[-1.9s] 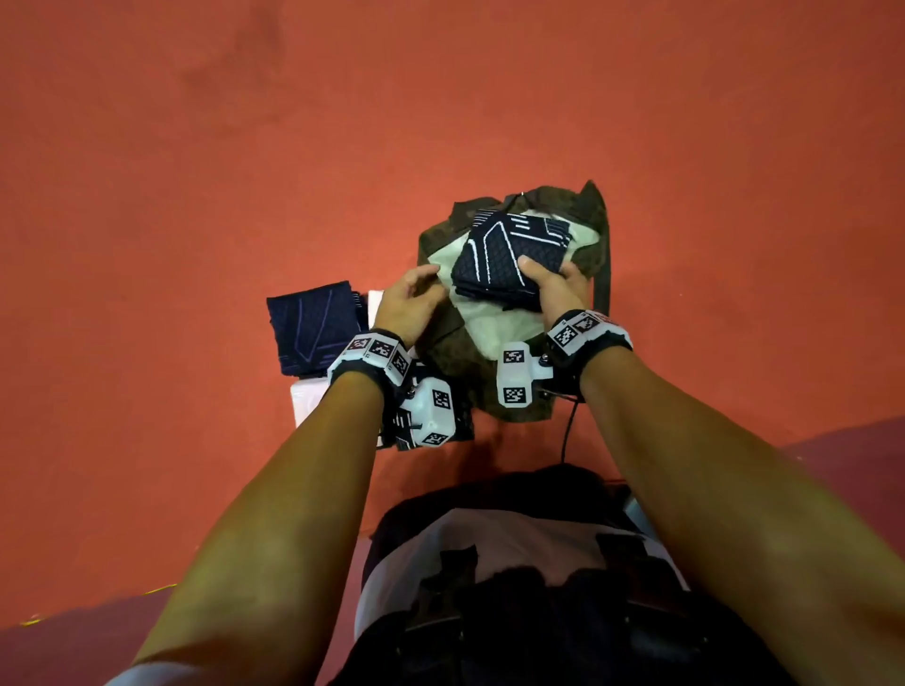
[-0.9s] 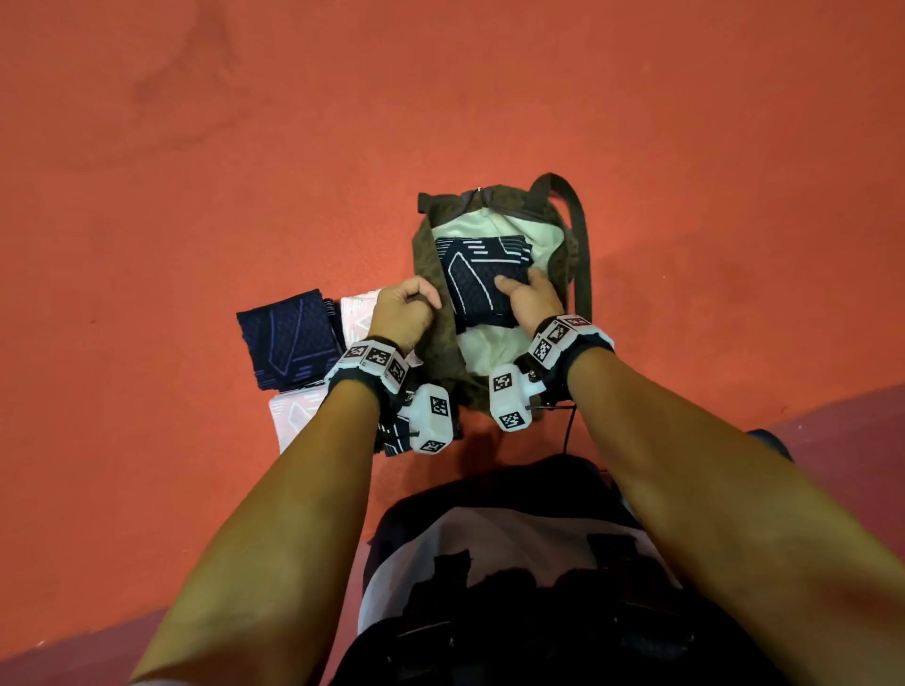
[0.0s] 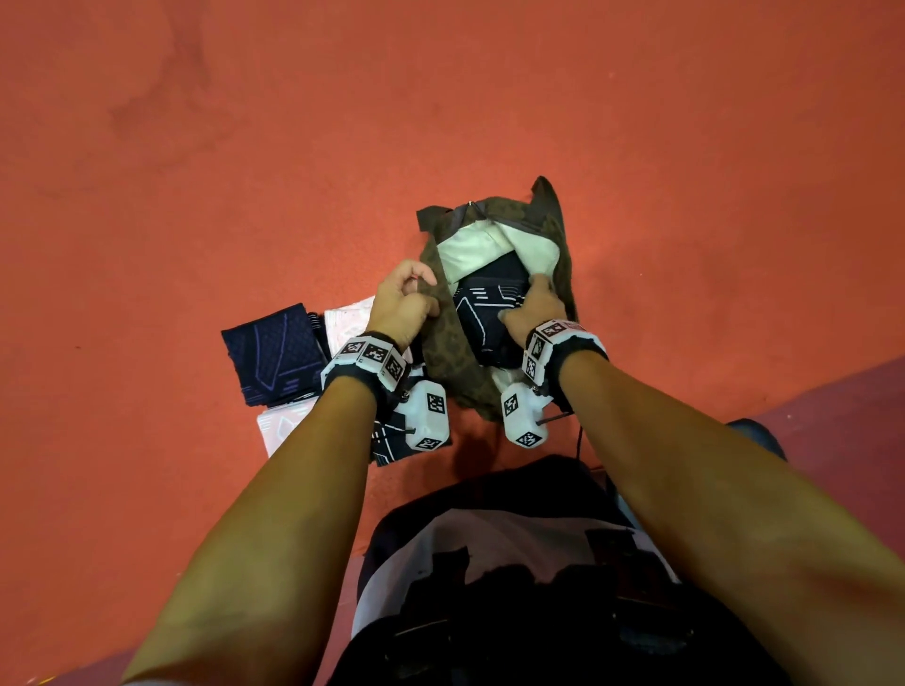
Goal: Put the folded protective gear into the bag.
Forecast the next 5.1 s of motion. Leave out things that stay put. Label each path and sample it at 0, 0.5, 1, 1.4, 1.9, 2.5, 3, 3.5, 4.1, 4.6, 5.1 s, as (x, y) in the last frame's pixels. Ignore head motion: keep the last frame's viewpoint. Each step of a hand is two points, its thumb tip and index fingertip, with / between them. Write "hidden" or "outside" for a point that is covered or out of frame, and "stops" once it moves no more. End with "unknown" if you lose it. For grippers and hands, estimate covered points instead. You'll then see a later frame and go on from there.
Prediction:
olive leopard-print bag: (495, 297) (513, 307) (512, 316) (513, 320) (498, 315) stops
black folded gear stack with white lines: (396, 431) (396, 431) (396, 431) (396, 431) (396, 431) (396, 431) (390, 420) (389, 422) (397, 399) (468, 335) (489, 321)
left hand: (429, 319)/(436, 287) (424, 327)/(458, 285) (428, 336)/(449, 304) (434, 339)/(451, 299) (410, 367)/(419, 343) (381, 429)/(383, 410) (395, 424)/(375, 400) (389, 427)/(375, 405) (369, 395)/(367, 378) (418, 350)/(421, 329) (432, 337)/(435, 336)
right hand: (508, 317)/(532, 289) (522, 327)/(536, 322) (532, 365)/(533, 352) (517, 386)/(524, 399) (441, 368)/(441, 383) (393, 426)/(408, 427) (417, 426)/(436, 401) (402, 435)/(407, 421) (408, 408)/(420, 394) (481, 338)/(495, 329) (505, 313)/(538, 291)

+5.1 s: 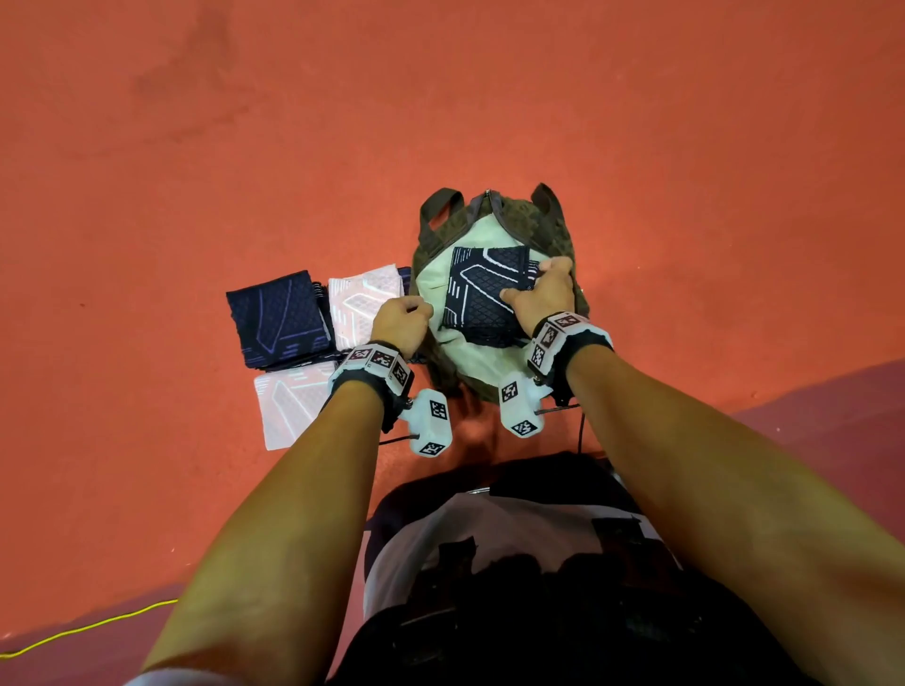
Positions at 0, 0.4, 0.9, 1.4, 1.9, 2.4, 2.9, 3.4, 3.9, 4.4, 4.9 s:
olive leopard-print bag: (498, 293) (500, 292) (501, 290) (498, 296) (500, 296) (502, 288) (500, 284) (503, 282) (469, 308) (478, 296) (478, 296)
black folded gear stack with white lines: (489, 294) (482, 292) (493, 291) (493, 300) (493, 300) (499, 298) (500, 297) (500, 303) (478, 307) (468, 312) (468, 312)
left hand: (433, 308)/(435, 310) (427, 308)/(429, 307) (427, 302)/(440, 281) (448, 293)/(441, 282) (451, 286)/(453, 276) (452, 271)/(465, 259) (436, 257)/(452, 241) (446, 253)/(463, 233) (424, 295)/(433, 280) (304, 353)/(311, 341) (283, 414)/(267, 408)
right hand: (505, 290)/(538, 271) (482, 307)/(457, 293) (481, 324)/(465, 301) (527, 287)/(503, 283) (557, 291)/(553, 290) (565, 271)/(556, 251) (577, 252)/(565, 220) (584, 247)/(573, 226) (505, 263)/(485, 236) (329, 343)/(325, 331) (324, 396)/(354, 370)

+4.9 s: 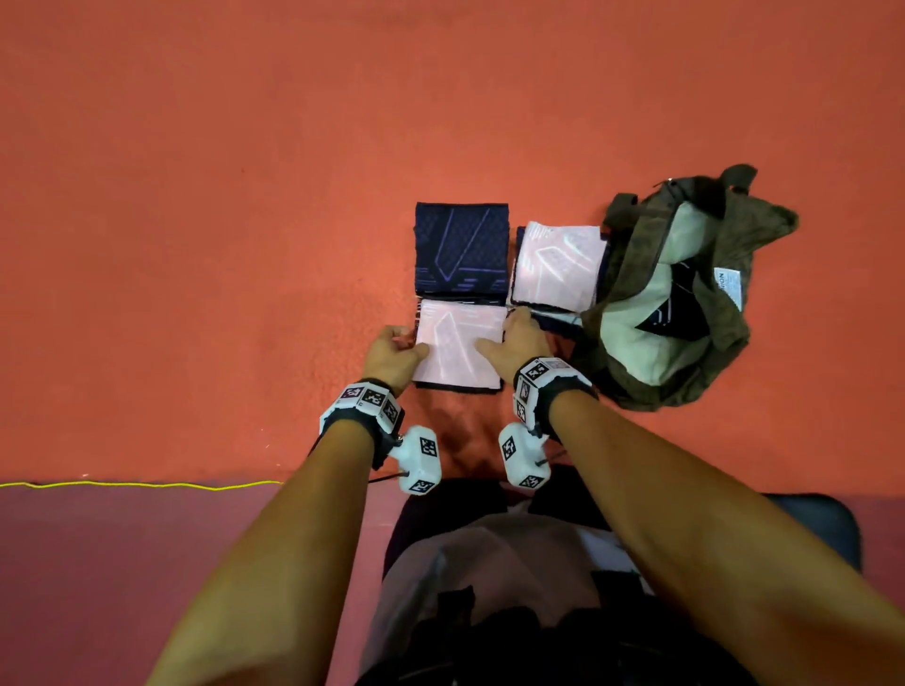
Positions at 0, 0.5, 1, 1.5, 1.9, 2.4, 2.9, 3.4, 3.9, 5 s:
pink-topped folded gear stack: (460, 344) (458, 342) (457, 343) (452, 332) (467, 286) (608, 250) (699, 254) (754, 268) (774, 283) (794, 290)
left hand: (425, 350)/(409, 338) (445, 342)/(420, 327) (448, 344)/(435, 343) (444, 331)/(415, 324) (455, 285)/(425, 281) (560, 242)/(527, 242) (647, 245)/(594, 239) (701, 262)/(644, 258) (673, 252)/(682, 271) (671, 356)/(637, 309)
right hand: (479, 345)/(511, 327) (452, 330)/(489, 343) (452, 335)/(479, 349) (445, 322)/(480, 321) (473, 272)/(505, 279) (614, 244)/(618, 240) (700, 238)/(668, 251) (773, 247)/(723, 262) (788, 272)/(742, 295) (784, 299)/(784, 305)

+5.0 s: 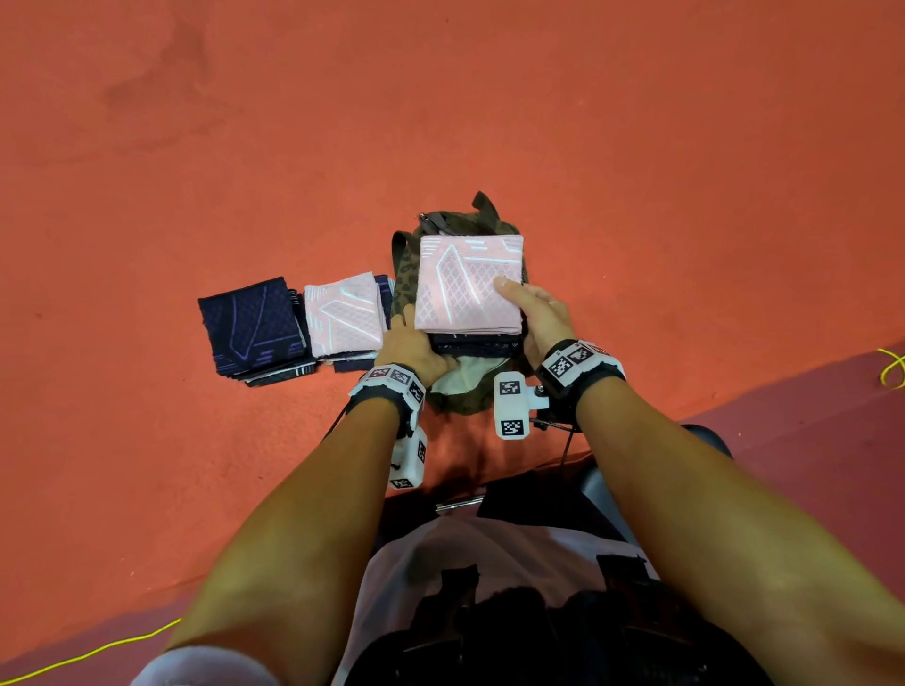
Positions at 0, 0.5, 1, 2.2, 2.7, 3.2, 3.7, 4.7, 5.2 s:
olive leopard-print bag: (460, 311) (450, 321) (443, 318) (457, 307) (454, 309) (453, 308) (453, 306) (459, 301) (443, 308)
pink-topped folded gear stack: (470, 287) (475, 269) (464, 277) (446, 302) (438, 312) (423, 318) (431, 319) (437, 312) (432, 318)
left hand: (458, 359)/(428, 326) (371, 317)/(379, 318) (395, 341)/(387, 337) (360, 296)/(364, 297) (387, 309)/(376, 295) (373, 312)/(374, 298) (367, 328)/(376, 316) (392, 268)/(385, 269) (396, 318)/(386, 315)
right hand: (495, 291)/(501, 295) (497, 274)/(499, 284) (485, 278)/(495, 286) (465, 304)/(483, 289) (479, 310)/(473, 261) (430, 291)/(410, 297) (427, 314)/(408, 274) (470, 291)/(455, 263) (513, 307)/(493, 291)

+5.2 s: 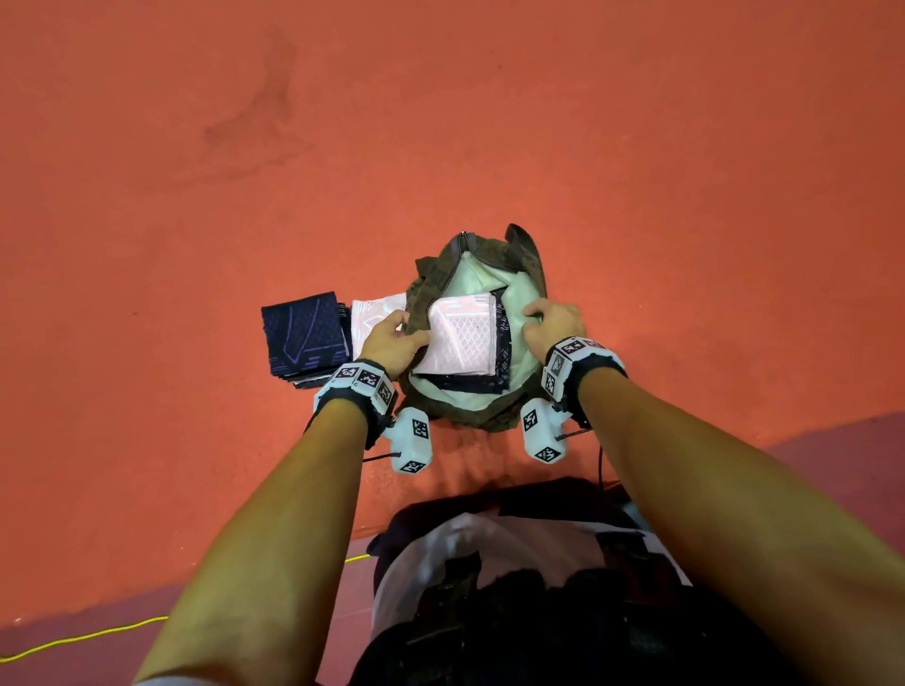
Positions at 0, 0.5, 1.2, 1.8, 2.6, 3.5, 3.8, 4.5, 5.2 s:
olive leopard-print bag: (477, 328) (475, 330) (494, 311) (499, 334) (494, 327) stops
pink-topped folded gear stack: (462, 337) (464, 331) (491, 314) (491, 336) (445, 332) stops
navy folded gear stack with purple lines: (304, 335) (304, 335) (304, 335) (304, 335) (304, 335) (309, 334) (316, 337) (314, 336) (281, 308)
left hand: (429, 335)/(421, 331) (442, 350)/(442, 312) (445, 295)/(473, 249) (448, 329)/(458, 290) (338, 362)/(344, 343) (286, 338)/(270, 335) (305, 336)/(291, 344) (301, 335)/(308, 346) (267, 316)/(283, 324)
right hand: (541, 330)/(523, 315) (521, 321)/(506, 291) (546, 302)/(534, 275) (554, 316)/(553, 301) (356, 342)/(356, 317) (320, 330)/(342, 306) (323, 328)/(347, 307) (323, 327)/(338, 311) (284, 294)/(313, 301)

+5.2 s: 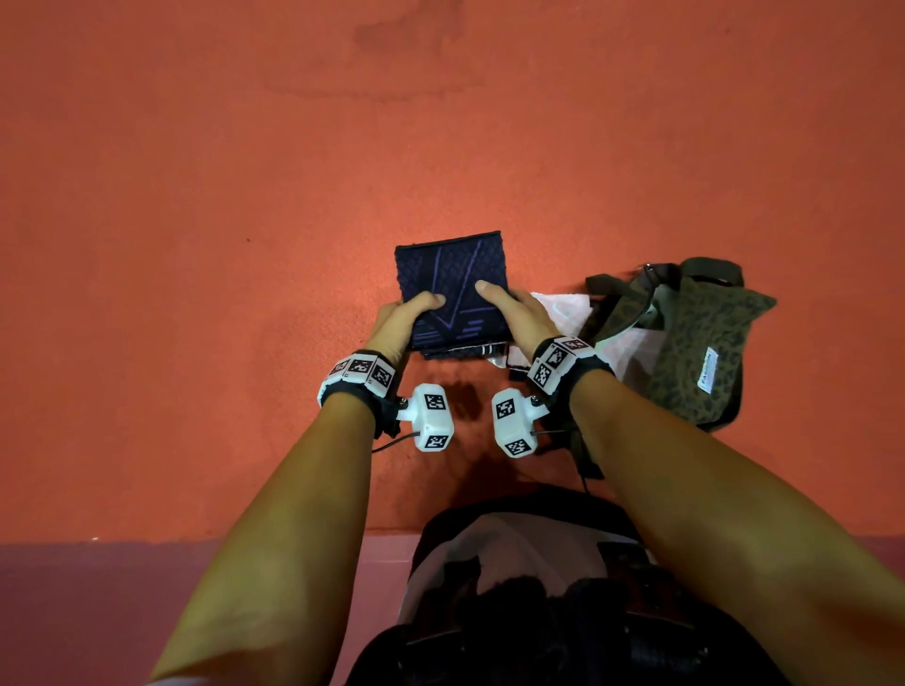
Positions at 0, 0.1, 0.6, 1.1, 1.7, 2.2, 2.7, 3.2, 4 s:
olive leopard-print bag: (665, 351) (665, 351) (665, 351) (665, 351) (665, 351) (665, 351) (665, 351) (665, 351) (641, 379)
navy folded gear stack with purple lines: (452, 291) (453, 289) (493, 281) (579, 277) (591, 296) (577, 297) (621, 309) (687, 332) (697, 305)
left hand: (447, 303)/(442, 306) (446, 299)/(443, 303) (477, 276)/(479, 284) (557, 264)/(551, 273) (569, 288)/(563, 292) (557, 292)/(550, 294) (599, 309)/(585, 311) (667, 345)/(652, 344) (660, 312)/(661, 321)
right hand: (474, 283)/(481, 288) (477, 283)/(481, 291) (522, 279)/(522, 292) (617, 281)/(598, 283) (645, 300)/(615, 291) (629, 296)/(612, 292) (666, 314)/(642, 308) (741, 325)/(696, 336) (721, 333)/(731, 311)

